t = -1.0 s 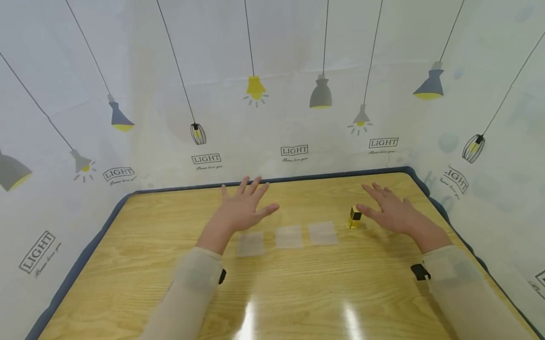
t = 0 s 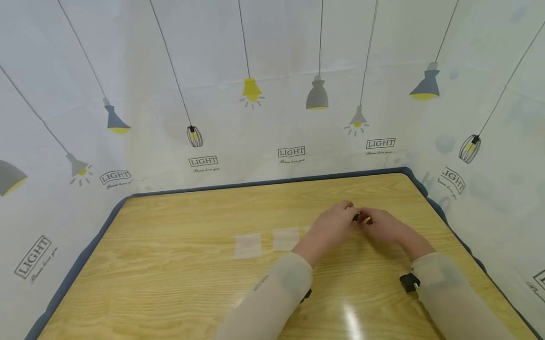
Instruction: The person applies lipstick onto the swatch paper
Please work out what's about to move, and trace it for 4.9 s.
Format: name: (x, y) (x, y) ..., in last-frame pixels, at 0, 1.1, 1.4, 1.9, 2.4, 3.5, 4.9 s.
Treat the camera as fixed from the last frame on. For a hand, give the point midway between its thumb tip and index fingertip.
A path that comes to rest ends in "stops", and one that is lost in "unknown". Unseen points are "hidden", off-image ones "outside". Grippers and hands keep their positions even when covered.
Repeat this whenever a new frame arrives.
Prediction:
gold lipstick tube: hidden (351, 210) (341, 211) (319, 221) (313, 235) (307, 242) (314, 222)
black and gold lipstick cap: (356, 216) (338, 206) (323, 208) (300, 220) (293, 232) (286, 241) (227, 229)
left hand: (355, 215) (340, 204) (329, 210) (308, 217) (303, 231) (297, 240) (237, 228)
right hand: (352, 218) (342, 209) (328, 213) (309, 224) (300, 237) (293, 245) (305, 225)

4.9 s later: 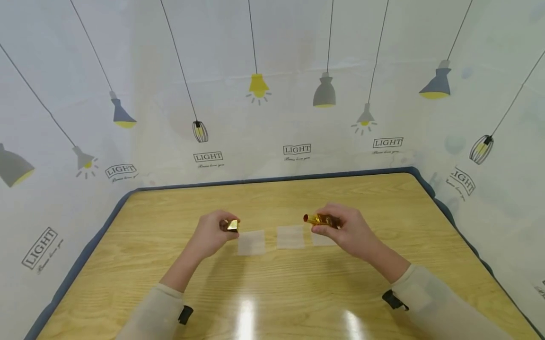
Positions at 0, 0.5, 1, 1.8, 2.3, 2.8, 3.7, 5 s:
gold lipstick tube: (320, 220) (318, 220) (315, 223) (309, 218) (305, 218) (303, 236) (303, 226) (291, 214)
black and gold lipstick cap: (232, 226) (215, 238) (217, 242) stops
left hand: (242, 225) (224, 236) (223, 240) (284, 215) (303, 210) (305, 226) (302, 221) (282, 214)
right hand: (311, 224) (310, 225) (308, 227) (301, 221) (296, 220) (296, 232) (296, 227) (295, 209)

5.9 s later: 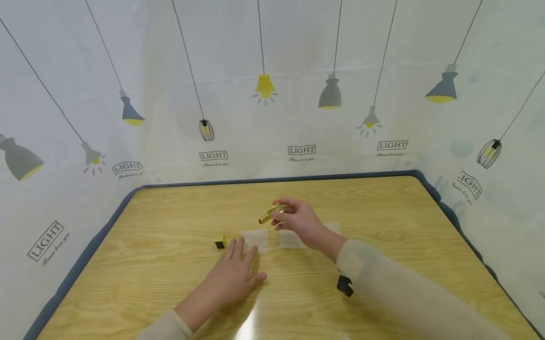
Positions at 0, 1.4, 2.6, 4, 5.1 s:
gold lipstick tube: (272, 213) (253, 235) (264, 224) (289, 209) (304, 217)
right hand: (273, 206) (252, 227) (263, 217) (286, 201) (302, 211)

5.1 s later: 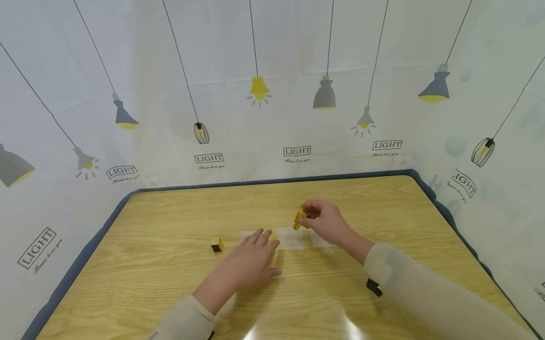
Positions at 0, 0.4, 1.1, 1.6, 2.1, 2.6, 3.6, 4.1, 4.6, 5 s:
gold lipstick tube: (300, 218) (295, 229) (289, 236) (291, 232) (297, 222) (297, 221) (315, 215) (325, 218) (327, 227) (326, 232)
left hand: (280, 251) (290, 258) stops
right hand: (298, 213) (293, 225) (287, 231) (289, 224) (295, 216) (295, 214) (312, 208) (322, 212) (323, 221) (322, 226)

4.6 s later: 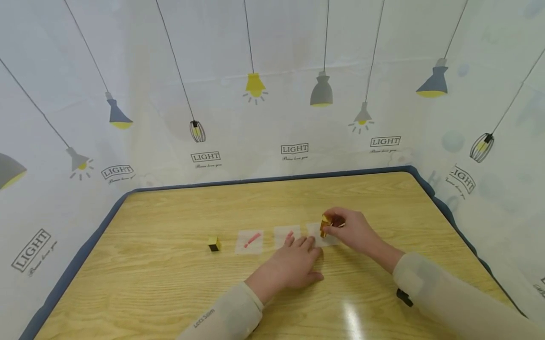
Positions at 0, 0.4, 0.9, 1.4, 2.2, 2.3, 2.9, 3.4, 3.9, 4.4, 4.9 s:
gold lipstick tube: (325, 225) (324, 230) (323, 230) (330, 215) (330, 211) (328, 208) (320, 194) (315, 196) (306, 208) (295, 224) (300, 224)
right hand: (321, 219) (320, 225) (319, 223) (326, 210) (326, 206) (325, 203) (320, 188) (317, 191) (310, 207) (293, 220) (295, 224)

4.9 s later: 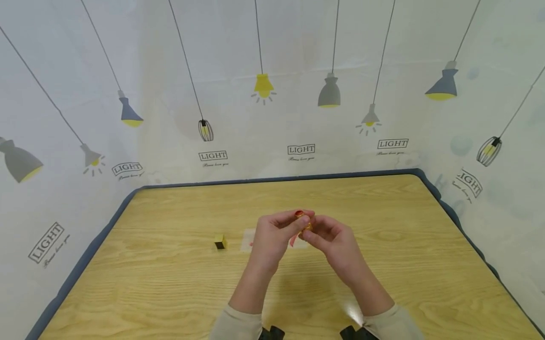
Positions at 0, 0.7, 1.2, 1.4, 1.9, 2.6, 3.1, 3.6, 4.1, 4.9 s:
gold lipstick tube: (306, 224) (306, 221) (305, 221) (306, 221) (310, 217) (318, 210) (319, 211) (315, 212) (314, 206) (306, 201)
black and gold lipstick cap: (221, 242) (221, 242) (221, 242) (221, 242) (221, 242) (220, 238) (219, 236) (217, 237) (234, 218) (268, 199)
left hand: (309, 212) (304, 205) (301, 205) (301, 206) (302, 209) (233, 214) (226, 233) (223, 236) (234, 211) (263, 195)
right hand: (301, 224) (305, 223) (302, 226) (304, 225) (311, 218) (320, 211) (321, 211) (317, 212) (316, 206) (308, 201)

